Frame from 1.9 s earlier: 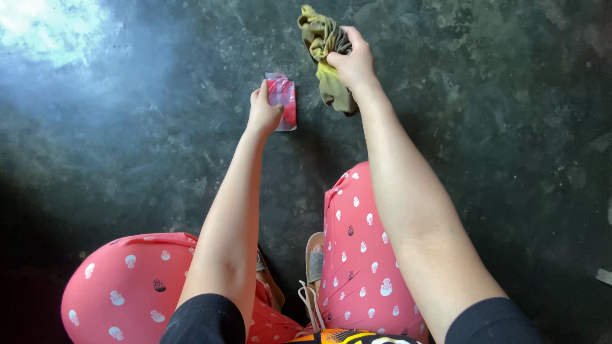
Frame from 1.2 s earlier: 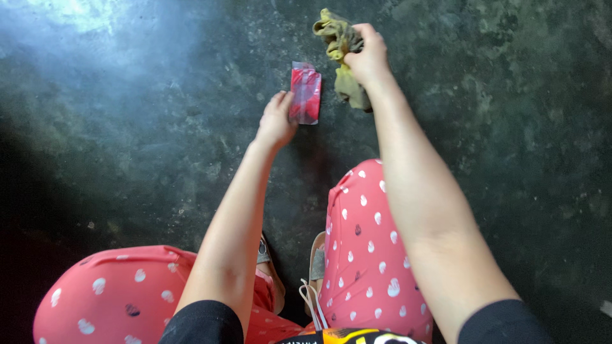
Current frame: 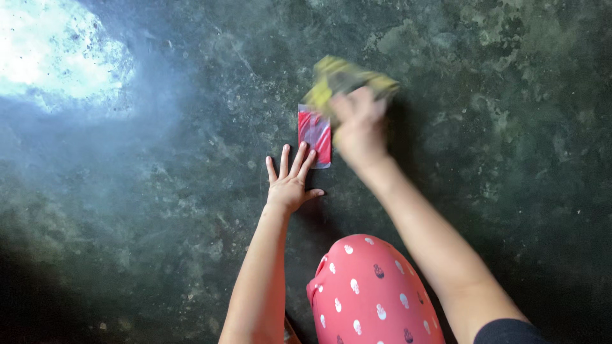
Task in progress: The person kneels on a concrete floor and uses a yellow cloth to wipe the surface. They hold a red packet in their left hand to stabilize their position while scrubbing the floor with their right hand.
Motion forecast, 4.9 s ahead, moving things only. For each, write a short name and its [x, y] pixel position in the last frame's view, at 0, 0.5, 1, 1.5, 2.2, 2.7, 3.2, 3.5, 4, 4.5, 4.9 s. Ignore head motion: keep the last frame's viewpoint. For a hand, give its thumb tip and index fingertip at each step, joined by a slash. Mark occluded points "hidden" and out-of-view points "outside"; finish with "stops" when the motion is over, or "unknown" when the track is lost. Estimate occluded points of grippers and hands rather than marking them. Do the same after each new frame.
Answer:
yellow cloth: [349, 88] [406, 81] [446, 99] [398, 39] [379, 125] [434, 120] [523, 57] [449, 97] [443, 95] [414, 116] [398, 150]
right hand: [342, 116]/[334, 106] [435, 81]/[426, 64] [466, 90]/[463, 69] [355, 61]/[367, 37] [361, 168]/[365, 138] [459, 114]/[469, 109] [488, 101]/[510, 92] [469, 117]/[476, 103] [405, 115]/[416, 90] [449, 102]/[469, 83] [366, 186]/[362, 153]

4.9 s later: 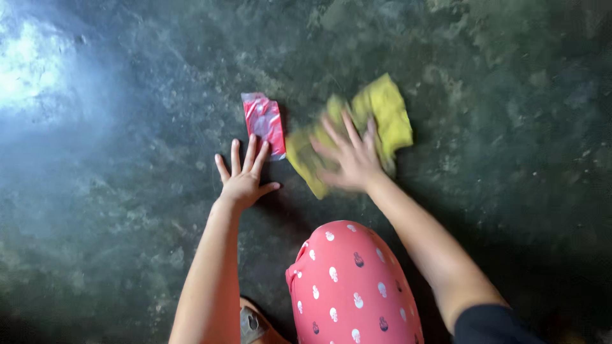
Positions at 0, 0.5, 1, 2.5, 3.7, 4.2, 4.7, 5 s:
yellow cloth: [354, 134] [362, 89] [355, 124] [293, 118] [246, 126] [216, 60] [259, 35] [296, 118]
red plastic packet: [264, 126] [265, 126] [264, 126] [275, 152] [183, 146] stops
left hand: [279, 188]/[266, 143] [279, 189]/[266, 143] [278, 190]/[265, 144] [280, 189]/[271, 146] [218, 207]/[189, 161] stops
right hand: [325, 174]/[318, 141] [325, 115]/[332, 85] [395, 109]/[404, 105] [281, 135]/[266, 118] [241, 166]/[222, 145] [200, 98]/[190, 69] [229, 60]/[234, 28] [277, 154]/[267, 130]

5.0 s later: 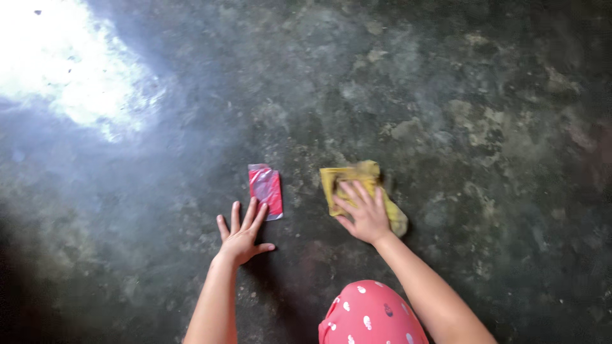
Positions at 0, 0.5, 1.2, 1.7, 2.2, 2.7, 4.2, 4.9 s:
yellow cloth: [361, 193] [392, 197] [391, 202] [390, 203] [385, 205] [302, 195] [310, 123] [225, 106]
red plastic packet: [266, 192] [263, 189] [265, 190] [264, 190] [265, 190] [259, 190] [180, 223] [183, 227]
left hand: [275, 251]/[264, 206] [274, 248]/[262, 204] [275, 250]/[263, 203] [275, 250]/[263, 204] [275, 249]/[263, 204] [277, 247]/[256, 202] [216, 280]/[183, 238] [216, 284]/[184, 242]
right hand: [338, 218]/[336, 197] [360, 209]/[366, 191] [359, 215]/[363, 196] [359, 215]/[364, 196] [351, 219]/[358, 200] [290, 217]/[287, 203] [285, 138]/[297, 113] [206, 133]/[210, 112]

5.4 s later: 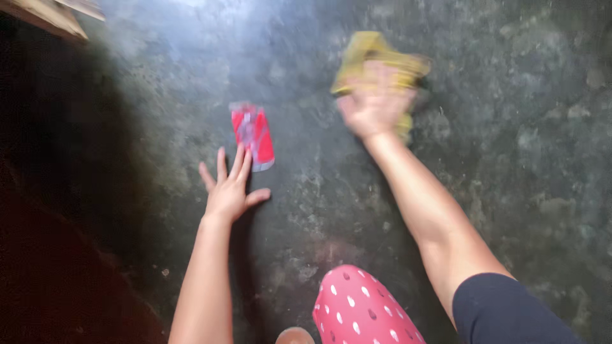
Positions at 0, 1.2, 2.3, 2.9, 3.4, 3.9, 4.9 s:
yellow cloth: [381, 78] [343, 56] outside outside outside outside outside
red plastic packet: [252, 137] [283, 117] [221, 77] [220, 81] [223, 77] [226, 80] [218, 81]
left hand: [269, 197]/[246, 151] [290, 163]/[278, 135] [228, 111]/[223, 98] [230, 113]/[225, 97] [229, 110]/[224, 92] [232, 112]/[227, 93] [228, 116]/[224, 101]
right hand: [343, 103]/[362, 78] [311, 68]/[315, 41] [263, 44]/[257, 7] [254, 21]/outside outside outside outside

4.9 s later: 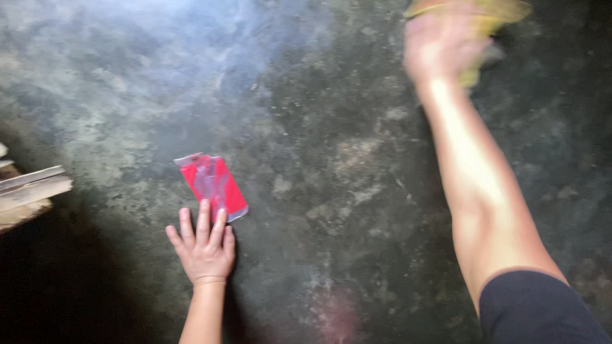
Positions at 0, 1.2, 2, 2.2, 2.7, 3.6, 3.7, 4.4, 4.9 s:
yellow cloth: [467, 27] [489, 146] [387, 167] [345, 262] [437, 238] [557, 307] [539, 271] [516, 282] outside
red plastic packet: [212, 187] [209, 186] [221, 188] [254, 189] [369, 228] [453, 262] stops
left hand: [229, 229]/[223, 213] [225, 227]/[221, 211] [233, 223]/[227, 208] [268, 234]/[258, 210] [362, 273]/[358, 243] [427, 295]/[433, 269] [427, 294]/[433, 269] [424, 291]/[430, 269] [423, 290]/[431, 268]
right hand: [398, 79]/[424, 50] [457, 164]/[471, 145] [353, 181]/[367, 156] [328, 284]/[321, 269] [401, 255]/[420, 235] [526, 284]/[538, 279] [506, 270]/[526, 261] [485, 285]/[503, 274] outside

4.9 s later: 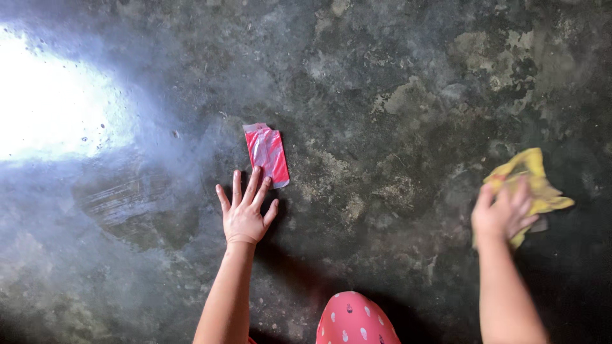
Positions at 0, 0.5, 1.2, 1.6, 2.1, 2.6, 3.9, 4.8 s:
yellow cloth: [522, 191] [447, 64] [521, 75] [427, 156] [468, 124] [390, 128] [337, 169] [335, 163]
left hand: [276, 202]/[267, 176] [276, 202]/[267, 176] [277, 202]/[267, 177] [276, 201]/[267, 176] [276, 201]/[267, 175] [275, 204]/[268, 177] [195, 128]/[180, 108] [200, 135]/[170, 112]
right hand: [485, 184]/[498, 180] [403, 70]/[418, 57] [487, 74]/[515, 65] [393, 169]/[422, 150] [417, 120]/[439, 110] [354, 136]/[362, 120] [305, 185]/[311, 164] [304, 180]/[310, 160]

